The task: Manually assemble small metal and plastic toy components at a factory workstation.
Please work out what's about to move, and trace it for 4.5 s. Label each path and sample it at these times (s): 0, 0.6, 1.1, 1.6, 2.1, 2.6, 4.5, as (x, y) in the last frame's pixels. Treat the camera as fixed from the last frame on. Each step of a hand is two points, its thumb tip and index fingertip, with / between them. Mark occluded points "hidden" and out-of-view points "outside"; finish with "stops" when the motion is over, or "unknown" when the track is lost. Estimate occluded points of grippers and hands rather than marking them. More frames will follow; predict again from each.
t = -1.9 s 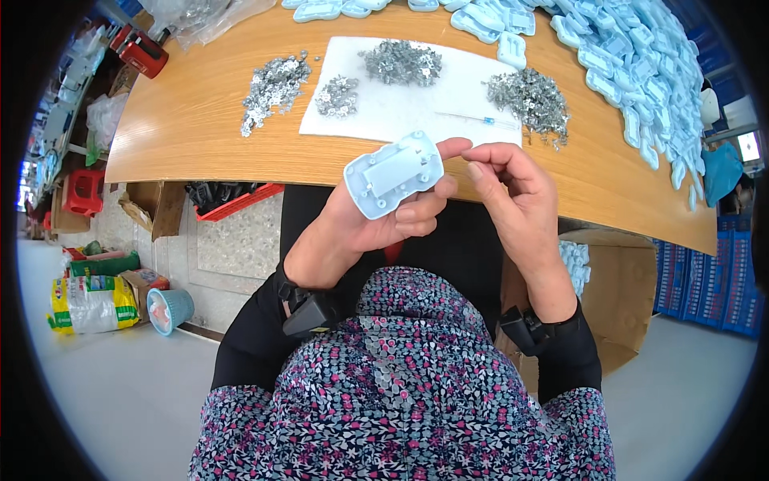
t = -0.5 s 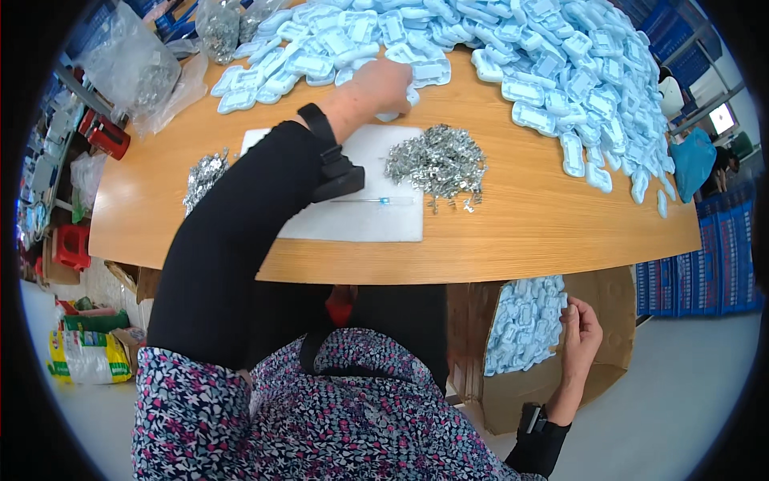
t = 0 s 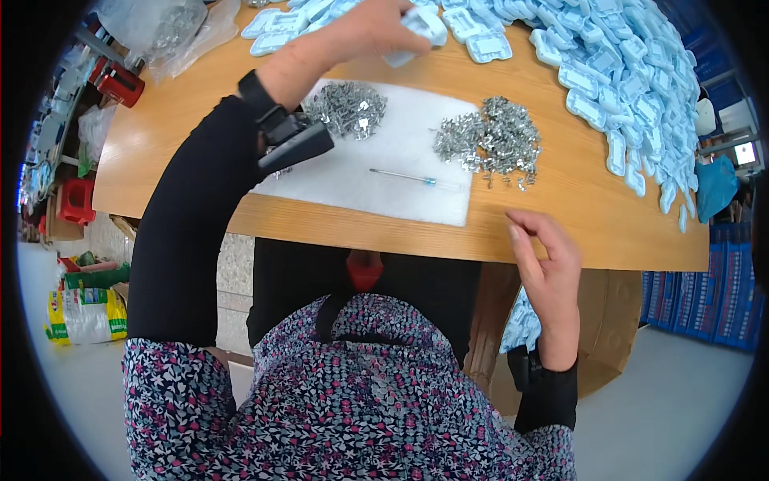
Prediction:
light blue plastic toy shell: (416, 32) (346, 186) (351, 171) (332, 178) (320, 167) (318, 172) (342, 187)
small metal battery contact: hidden hidden hidden (414, 142) (382, 168) (378, 174) (372, 160)
left hand: (419, 50)/(413, 20) (377, 205)/(384, 177) (395, 189)/(396, 161) (369, 181)/(384, 156) (365, 167)/(376, 139) (369, 182)/(377, 146) (346, 149)/(381, 147)
right hand: (514, 233)/(514, 219) (467, 152)/(470, 150) (462, 113)/(465, 110) (432, 138)/(430, 133) (392, 173)/(380, 160) (394, 176)/(395, 168) (380, 160)/(385, 159)

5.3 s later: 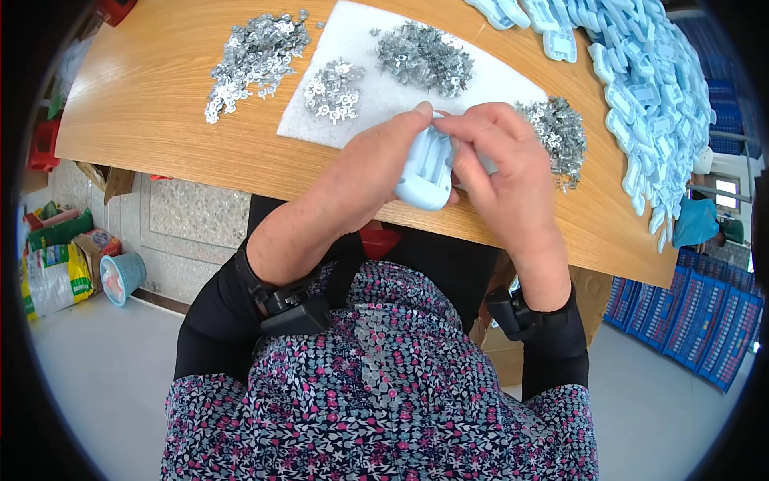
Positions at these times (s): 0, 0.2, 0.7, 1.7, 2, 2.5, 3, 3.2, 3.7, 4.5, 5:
light blue plastic toy shell: (427, 165) (428, 162) (426, 163) (430, 165) (432, 167) (434, 167) (443, 186) (413, 164) (417, 158) (416, 210) (369, 197)
left hand: (420, 108)/(447, 134) (415, 105)/(443, 132) (415, 106)/(443, 132) (423, 115)/(444, 135) (423, 119)/(438, 137) (435, 126)/(452, 131) (433, 149)/(456, 124) (425, 128)/(459, 138) (426, 126)/(461, 123) (441, 185)/(453, 175) (398, 198)/(417, 170)
right hand: (463, 147)/(444, 127) (468, 151)/(447, 124) (458, 163)/(445, 132) (453, 127)/(457, 129) (452, 131)/(457, 132) (463, 129)/(450, 129) (474, 142)/(456, 140) (470, 146)/(453, 129) (461, 163)/(462, 145) (466, 208)/(461, 172) (442, 95)/(442, 89)

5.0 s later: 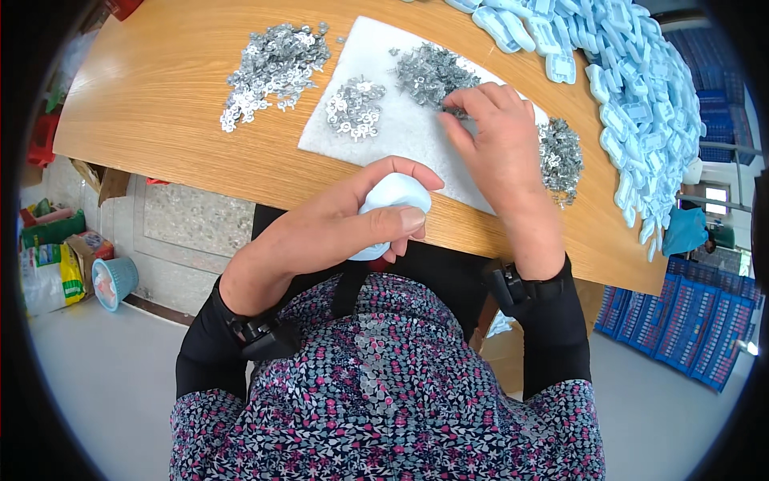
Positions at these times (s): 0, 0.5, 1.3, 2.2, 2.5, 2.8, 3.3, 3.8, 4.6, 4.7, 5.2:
light blue plastic toy shell: (390, 214) (392, 213) (383, 170) (390, 181) (392, 188) (404, 193) (408, 194) (421, 205) (397, 208) (387, 215) (381, 193)
small metal battery contact: hidden (428, 128) (428, 167) (417, 154) (407, 159) (417, 165) hidden hidden hidden hidden hidden
left hand: (421, 217)/(433, 189) (420, 217)/(435, 189) (418, 169)/(415, 126) (374, 116)/(432, 145) (386, 127)/(427, 160) (397, 129)/(435, 165) (409, 145)/(443, 154) (414, 173)/(433, 138) (409, 166)/(439, 165) (394, 167)/(420, 160) (396, 168)/(412, 138)
right hand: (454, 116)/(454, 111) (459, 126)/(457, 119) (440, 177)/(441, 172) (431, 160)/(437, 159) (425, 167)/(427, 166) (432, 156)/(428, 143) (438, 171)/(427, 155) (440, 173)/(433, 165) (454, 178)/(450, 167) (488, 161)/(488, 150) (523, 132)/(523, 123)

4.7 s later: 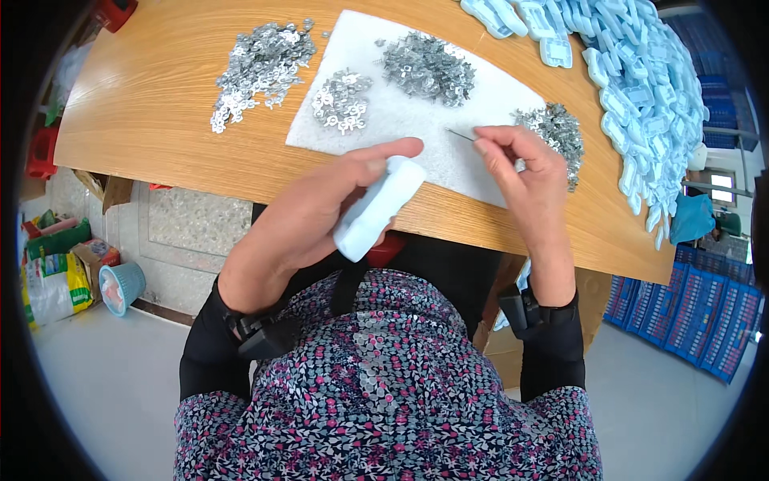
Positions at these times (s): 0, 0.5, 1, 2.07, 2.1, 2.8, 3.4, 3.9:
light blue plastic toy shell: (379, 208) (369, 185) (377, 171) (390, 161) (388, 160) (299, 175) (326, 149) (361, 161)
small metal battery contact: hidden hidden (452, 137) (450, 154) (454, 149) hidden hidden hidden
small metal battery contact: hidden hidden hidden hidden hidden (353, 123) (380, 143) (395, 131)
left hand: (382, 158)/(412, 150) (381, 158)/(401, 127) (391, 160)/(410, 127) (400, 124)/(426, 129) (397, 122)/(425, 128) (292, 140)/(336, 124) (356, 149)/(359, 109) (340, 114)/(392, 113)
right hand: (483, 149)/(482, 138) (520, 118)/(520, 109) (466, 142)/(463, 136) (464, 160)/(458, 148) (466, 159)/(460, 146) (374, 125)/(375, 117) (393, 143)/(396, 140) (410, 137)/(412, 138)

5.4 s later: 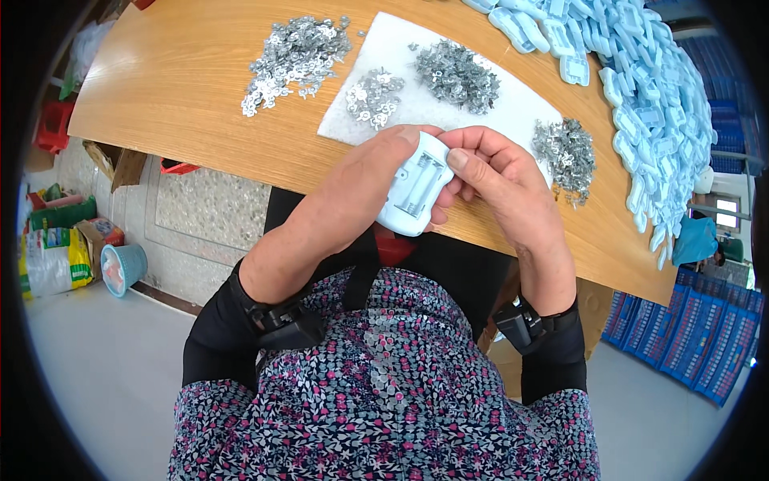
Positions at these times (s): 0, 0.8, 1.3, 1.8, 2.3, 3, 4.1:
light blue plastic toy shell: (416, 184) (436, 198) (418, 181) (409, 190) (411, 204) (555, 289) hidden
left hand: (413, 131)/(445, 139) (443, 167)/(456, 140) (433, 151)/(463, 133) (425, 146)/(470, 170) (423, 154)/(471, 186) (516, 177)/(518, 169) outside
right hand: (454, 155)/(442, 152) (476, 165)/(458, 159) (479, 153)/(455, 139) (461, 168)/(450, 155) (458, 186)/(450, 173) (578, 292)/(572, 279) (597, 292)/(597, 283)

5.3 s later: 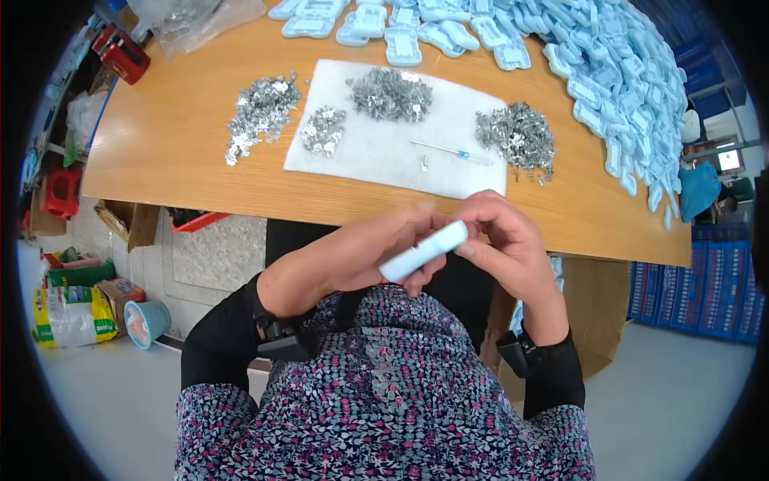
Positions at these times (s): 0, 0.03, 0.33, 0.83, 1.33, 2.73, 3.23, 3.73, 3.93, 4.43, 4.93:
light blue plastic toy shell: (424, 251) (420, 247) (381, 204) (378, 159) (386, 153) (400, 181) (406, 189) (409, 200) (412, 210) (414, 202) (412, 196)
small metal battery contact: (424, 162) (424, 162) (424, 162) (412, 154) (412, 150) (404, 147) (412, 163) (418, 170) hidden hidden hidden
left hand: (441, 230)/(450, 257) (439, 226)/(448, 255) (374, 163)/(416, 181) (398, 156)/(405, 135) (408, 155)/(414, 127) (380, 133)/(424, 155) (392, 134)/(431, 153) (398, 148)/(435, 179) (403, 159)/(435, 194) (399, 153)/(438, 173) (398, 171)/(424, 146)
right hand: (460, 249)/(456, 218) (456, 248)/(451, 219) (453, 174)/(453, 157) (426, 161)/(427, 150) (429, 162)/(425, 144) (425, 173)/(416, 146) (429, 160)/(422, 154) (422, 169)/(419, 164) (421, 175)/(420, 178) (428, 163)/(424, 172) (437, 160)/(427, 172)

